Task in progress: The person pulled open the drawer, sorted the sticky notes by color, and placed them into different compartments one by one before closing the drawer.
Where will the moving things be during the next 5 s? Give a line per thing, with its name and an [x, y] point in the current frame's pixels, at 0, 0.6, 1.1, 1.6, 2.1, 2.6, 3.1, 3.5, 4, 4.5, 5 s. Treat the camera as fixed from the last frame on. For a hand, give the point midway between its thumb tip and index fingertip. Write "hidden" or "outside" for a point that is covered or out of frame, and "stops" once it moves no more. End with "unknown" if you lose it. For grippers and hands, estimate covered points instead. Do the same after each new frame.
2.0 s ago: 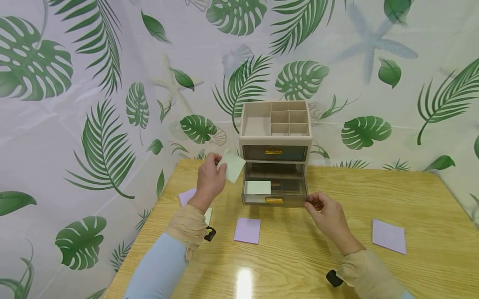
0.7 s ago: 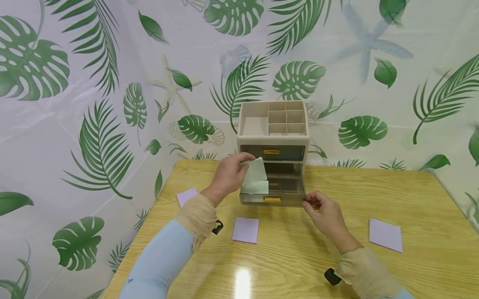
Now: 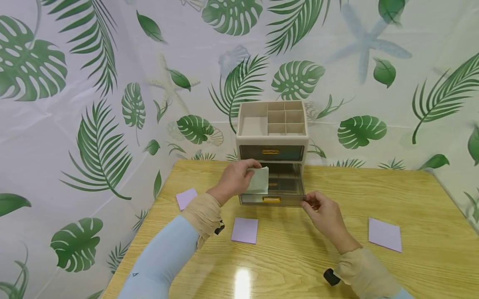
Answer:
left hand: [263, 168] [265, 173] [264, 174] [264, 175] [263, 175] [263, 176] [263, 178] [262, 179] [261, 168] [229, 173] [210, 189]

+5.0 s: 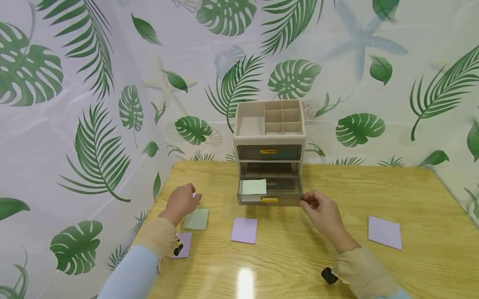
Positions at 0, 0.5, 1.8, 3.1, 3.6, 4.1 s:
light green sticky note pad: [196, 219] [196, 219] [199, 218] [201, 215] [203, 210] [209, 203]
left hand: [208, 190] [205, 209] [209, 215] [204, 208] [210, 201] [216, 195]

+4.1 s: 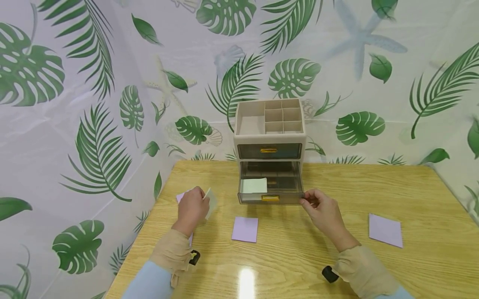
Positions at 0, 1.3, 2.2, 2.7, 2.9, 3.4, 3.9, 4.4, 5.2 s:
light green sticky note pad: [210, 202] [232, 175] [251, 174] [257, 178] [257, 180] [256, 184] stops
left hand: [217, 194] [237, 171] [256, 166] [262, 168] [262, 170] [262, 176] stops

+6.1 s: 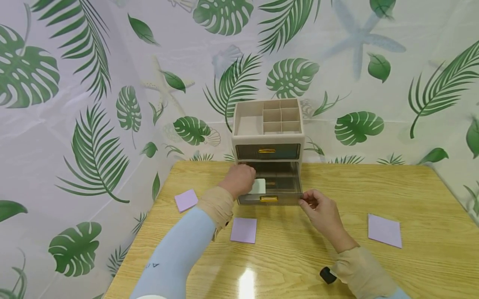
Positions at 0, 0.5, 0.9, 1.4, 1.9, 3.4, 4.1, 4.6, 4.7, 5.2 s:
light green sticky note pad: [256, 186] [253, 185] [253, 185] [253, 185] [253, 185] [253, 185] [252, 179] [251, 174] [251, 173] [252, 168]
translucent drawer with yellow handle: [269, 191] [269, 191] [269, 191] [269, 191] [269, 191] [269, 191] [269, 186] [268, 181] [269, 180] [268, 176]
left hand: [257, 177] [262, 177] [252, 175] [245, 185] [243, 189] [248, 200] [248, 194] [247, 189] [247, 188] [249, 184]

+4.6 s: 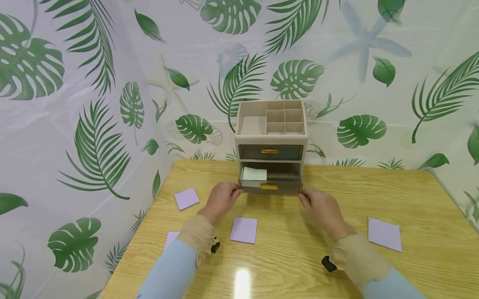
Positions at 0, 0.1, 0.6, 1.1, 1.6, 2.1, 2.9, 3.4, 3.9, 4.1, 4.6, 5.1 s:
translucent drawer with yellow handle: [270, 181] [270, 180] [270, 177] [270, 173] [269, 171] [269, 169] stops
left hand: [249, 189] [249, 188] [250, 184] [249, 181] [250, 178] [249, 176] [248, 174] [244, 157] [254, 138] [264, 140] [269, 143] [270, 143]
right hand: [302, 194] [302, 193] [303, 187] [303, 183] [302, 181] [303, 179] [302, 177] [296, 186] [285, 185] [283, 185] [276, 183] [275, 181]

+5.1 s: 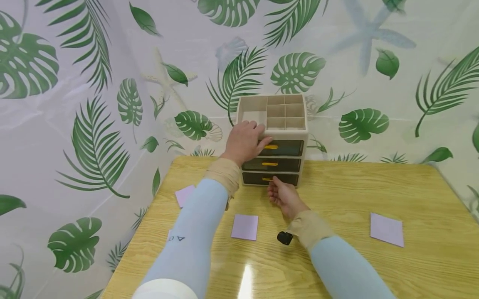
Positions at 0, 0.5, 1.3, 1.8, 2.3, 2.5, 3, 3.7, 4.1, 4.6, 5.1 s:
translucent drawer with yellow handle: [269, 179] [270, 178] [270, 178] [270, 180] [270, 183] [270, 184] [270, 187] [270, 193] [270, 196] stops
right hand: [276, 178] [276, 177] [276, 178] [276, 180] [276, 185] [275, 187] [276, 191] [276, 199] [276, 203] stops

